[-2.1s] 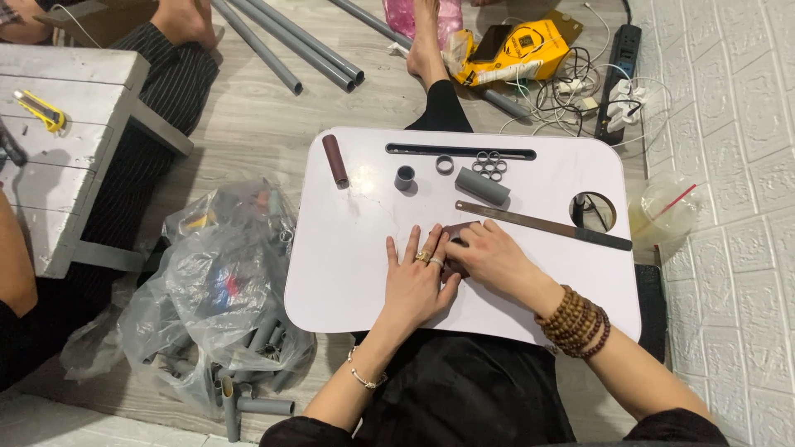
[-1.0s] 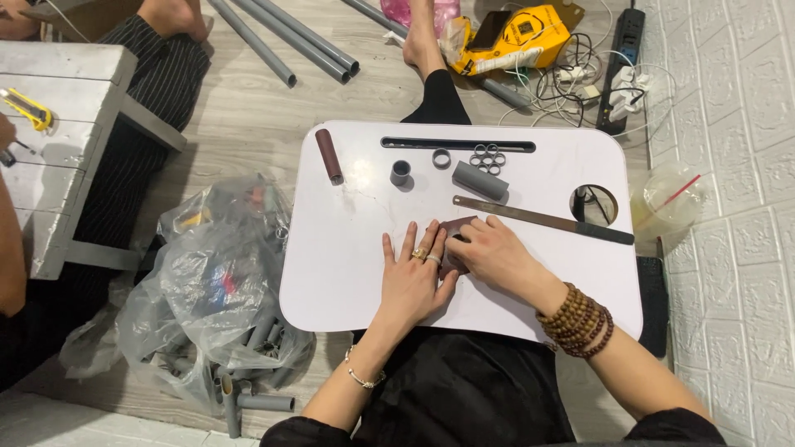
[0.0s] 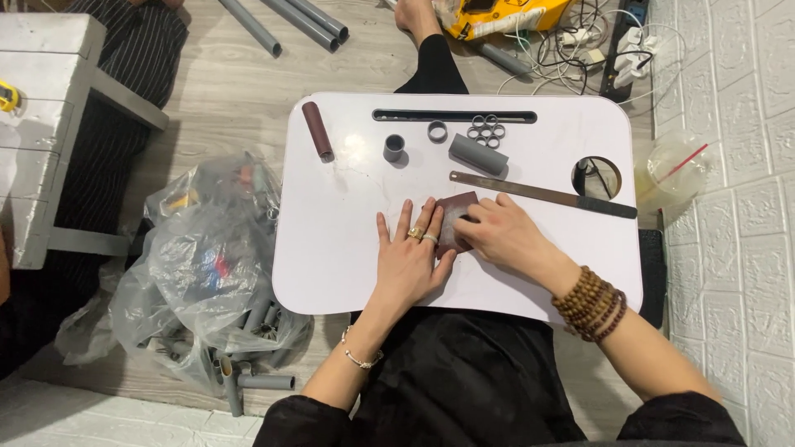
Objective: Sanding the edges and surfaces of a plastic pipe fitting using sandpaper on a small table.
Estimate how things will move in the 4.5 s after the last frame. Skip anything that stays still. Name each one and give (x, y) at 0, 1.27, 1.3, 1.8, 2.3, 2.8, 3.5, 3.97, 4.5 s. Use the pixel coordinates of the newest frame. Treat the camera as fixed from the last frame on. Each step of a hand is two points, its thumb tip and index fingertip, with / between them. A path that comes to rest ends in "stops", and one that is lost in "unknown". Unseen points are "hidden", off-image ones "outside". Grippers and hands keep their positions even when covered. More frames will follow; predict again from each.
right hand: (457, 232)/(464, 228) (453, 230)/(461, 225) (451, 233)/(458, 228) (451, 241)/(456, 237) (460, 241)/(467, 236) (463, 229)/(472, 225) (459, 245)/(466, 238) (459, 233)/(469, 230) (495, 214)/(479, 222)

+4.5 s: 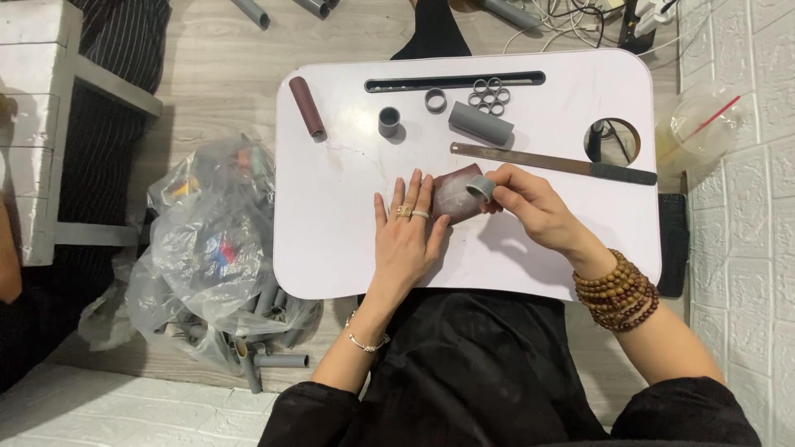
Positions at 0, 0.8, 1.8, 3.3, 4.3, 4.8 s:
short gray plastic pipe ring: (479, 189) (513, 174) (523, 178) (489, 171) (460, 197) (469, 198)
right hand: (495, 190)/(478, 200) (522, 185)/(507, 182) (537, 215)/(515, 180) (533, 185)/(472, 186) (457, 206)/(471, 205) (458, 215)/(470, 206)

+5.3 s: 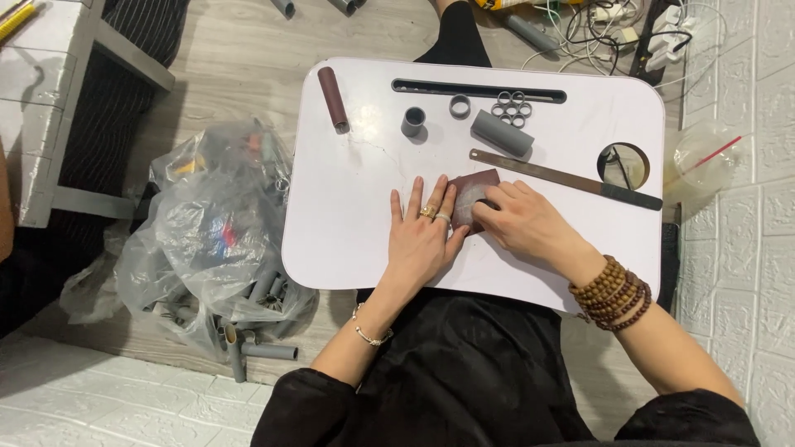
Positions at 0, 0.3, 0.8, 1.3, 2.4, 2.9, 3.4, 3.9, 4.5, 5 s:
short gray plastic pipe ring: (486, 205) (476, 199) (477, 204) (474, 207) (475, 196) (472, 200) (475, 202) (475, 197) stops
right hand: (476, 218)/(484, 213) (468, 211)/(475, 206) (467, 213)/(475, 209) (468, 216)/(476, 212) (468, 209)/(477, 207) (467, 210)/(474, 208) (468, 212)/(475, 209) (466, 207)/(474, 206) stops

